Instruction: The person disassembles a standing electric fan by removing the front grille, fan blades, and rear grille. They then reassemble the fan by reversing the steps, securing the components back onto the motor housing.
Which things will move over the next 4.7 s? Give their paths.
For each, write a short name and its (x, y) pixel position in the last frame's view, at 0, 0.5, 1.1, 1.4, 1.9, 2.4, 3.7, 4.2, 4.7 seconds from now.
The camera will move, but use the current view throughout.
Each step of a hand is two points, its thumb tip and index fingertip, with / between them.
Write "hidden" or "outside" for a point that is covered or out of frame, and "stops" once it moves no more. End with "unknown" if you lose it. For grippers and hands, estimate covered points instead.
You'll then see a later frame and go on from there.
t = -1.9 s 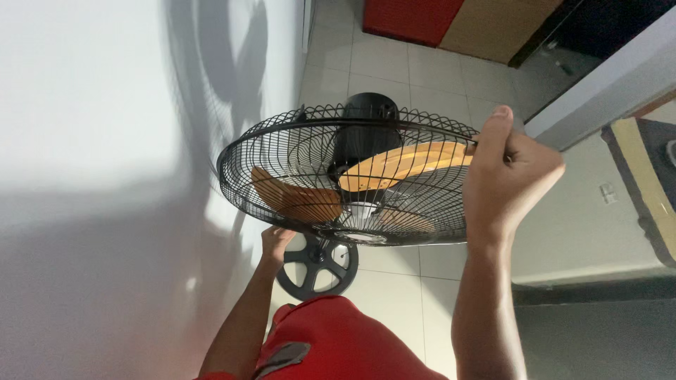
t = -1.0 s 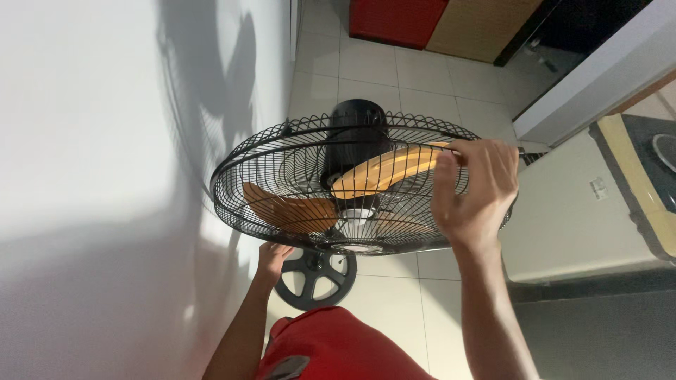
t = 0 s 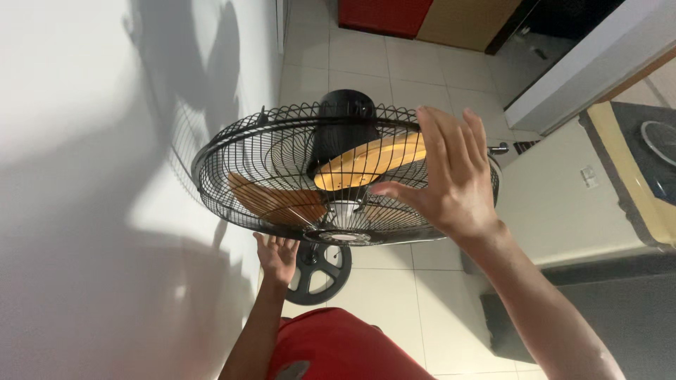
black wire front fan grille: (344, 196) (340, 191) (331, 203) (331, 203) (334, 199) (342, 200) (348, 197) (355, 200) (365, 194)
left hand: (256, 236)/(278, 225) (245, 230)/(226, 220) (288, 168)/(255, 108) (311, 204)/(253, 107) (307, 192)/(256, 110) (308, 190)/(265, 108) (313, 191)/(254, 98) (365, 204)/(326, 103) (400, 188)/(394, 98)
right hand: (371, 192)/(421, 114) (381, 178)/(429, 119) (373, 180)/(421, 125) (374, 174)/(422, 126) (376, 175)/(424, 124) (371, 170)/(425, 125) (376, 177)/(428, 121) (363, 164)/(418, 114) (471, 171)/(498, 139)

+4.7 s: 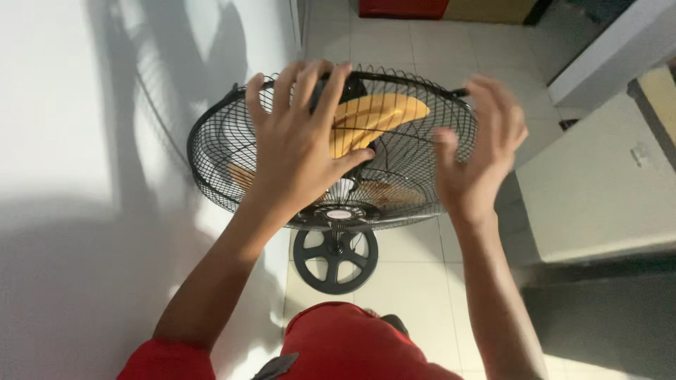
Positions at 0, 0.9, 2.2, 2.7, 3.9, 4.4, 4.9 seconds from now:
black wire front fan grille: (338, 169) (346, 157) (372, 179) (371, 182) (384, 184) (388, 185) (388, 199)
left hand: (373, 160)/(347, 68) (379, 138)/(347, 67) (300, 217)/(310, 219) (302, 224)/(310, 222) (304, 219)/(305, 218) stops
right hand: (443, 137)/(470, 101) (422, 193)/(403, 178) (423, 194)/(402, 184) (422, 195)/(403, 189) (436, 200)/(412, 193) (433, 199)/(408, 190) (426, 204)/(404, 191)

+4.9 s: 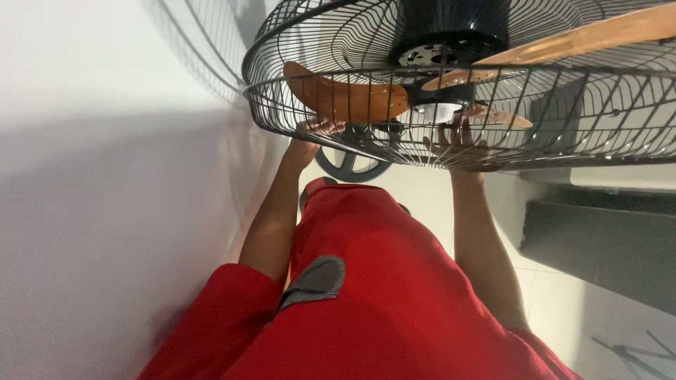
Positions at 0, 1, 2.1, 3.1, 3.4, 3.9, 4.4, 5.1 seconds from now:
black wire front fan grille: (444, 121) (461, 96) (464, 97) (488, 109) (482, 111) (467, 133) (457, 120) (461, 124)
left hand: (324, 121)/(331, 119) (279, 97)/(261, 69) (319, 100)/(275, 63) (315, 95)/(271, 61) (278, 94)/(261, 58) (270, 74)/(298, 61) (292, 107)/(301, 67) (302, 115)/(302, 100)
right hand: (488, 139)/(465, 115) (502, 149)/(472, 115) (492, 129)/(457, 118) (301, 81)/outside (315, 79)/outside (332, 110)/(306, 26) (357, 115)/(374, 2) (377, 123)/(362, 70)

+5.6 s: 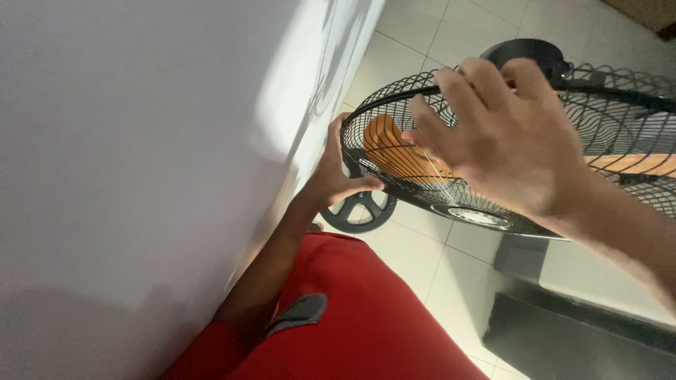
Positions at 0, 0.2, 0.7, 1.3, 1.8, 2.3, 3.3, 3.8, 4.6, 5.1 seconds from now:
black wire front fan grille: (496, 174) (494, 167) (488, 155) (447, 144) (394, 135) (383, 137) (388, 121) (386, 128) (386, 129) (384, 149)
left hand: (384, 189)/(348, 113) (390, 175)/(345, 109) (365, 154)/(324, 111) (337, 141)/(355, 143) (403, 179)/(407, 163) (419, 180)/(427, 170) (423, 148)/(439, 145) (424, 148)/(438, 146) (421, 149)/(435, 145) (419, 154)/(432, 153)
right hand: (426, 136)/(427, 98) (415, 112)/(411, 94) (660, 274)/outside (507, 213)/(484, 197) (492, 175)/(479, 167) (491, 172)/(470, 164) (494, 169)/(476, 164) (497, 165)/(474, 162) (498, 164)/(475, 163) (503, 161)/(483, 157)

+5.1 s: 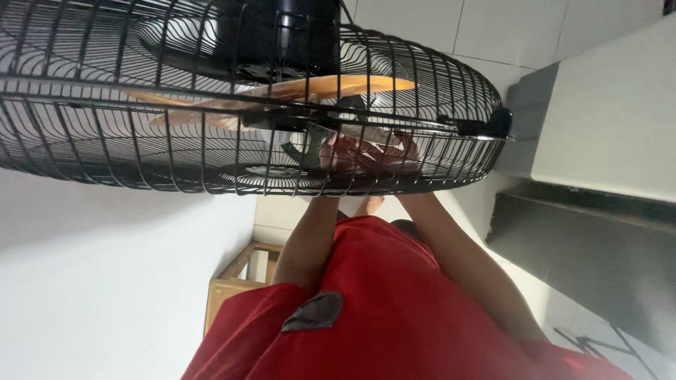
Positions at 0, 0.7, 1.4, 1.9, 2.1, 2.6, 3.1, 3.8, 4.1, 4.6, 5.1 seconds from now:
black wire front fan grille: (259, 148) (292, 107) (313, 93) (326, 77) (317, 88) (303, 97) (293, 118) (295, 114) (301, 111) (302, 102) (288, 91)
left hand: (325, 132)/(341, 127) (340, 118)/(355, 111) (341, 113)/(352, 102) (342, 122)/(351, 111) (332, 129)/(346, 117) (331, 137)/(343, 123) (329, 137)/(332, 132) (354, 144)/(344, 131) (361, 140)/(360, 133) (355, 144)/(354, 136) (346, 138)/(352, 128)
right hand: (402, 133)/(375, 132) (385, 128)/(361, 131) (375, 117)/(346, 127) (372, 119)/(346, 128) (371, 119)/(345, 131) (380, 116)/(356, 123) (375, 120)/(362, 129) (385, 121)/(368, 129) (390, 119)/(375, 121) (391, 122)/(382, 123) (381, 121)/(373, 126)

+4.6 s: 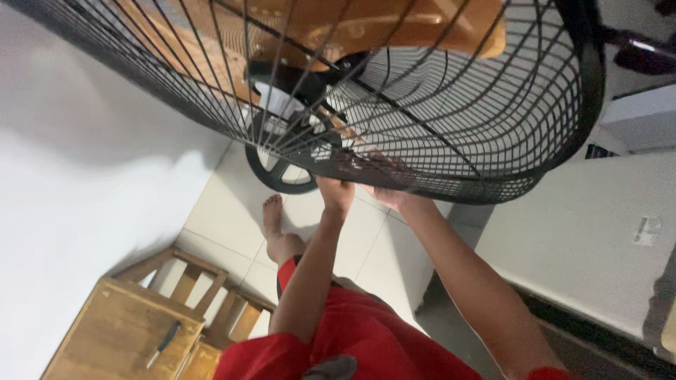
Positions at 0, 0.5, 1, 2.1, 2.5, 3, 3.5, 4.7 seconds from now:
black wire front fan grille: (306, 103) (295, 88) (310, 85) (295, 118) (293, 113) (299, 113) (292, 114) (289, 145)
left hand: (345, 164)/(347, 156) (334, 156)/(343, 148) (329, 161)/(345, 155) (308, 149)/(331, 146) (310, 147)/(338, 149) (300, 140)/(331, 141) (313, 145)/(337, 141) (310, 141)/(326, 132)
right hand: (384, 156)/(376, 154) (377, 151)/(368, 153) (368, 142)/(349, 141) (365, 157)/(356, 157) (369, 163)/(359, 158) (399, 167)/(382, 155) (423, 172)/(401, 157) (473, 185)/(451, 94)

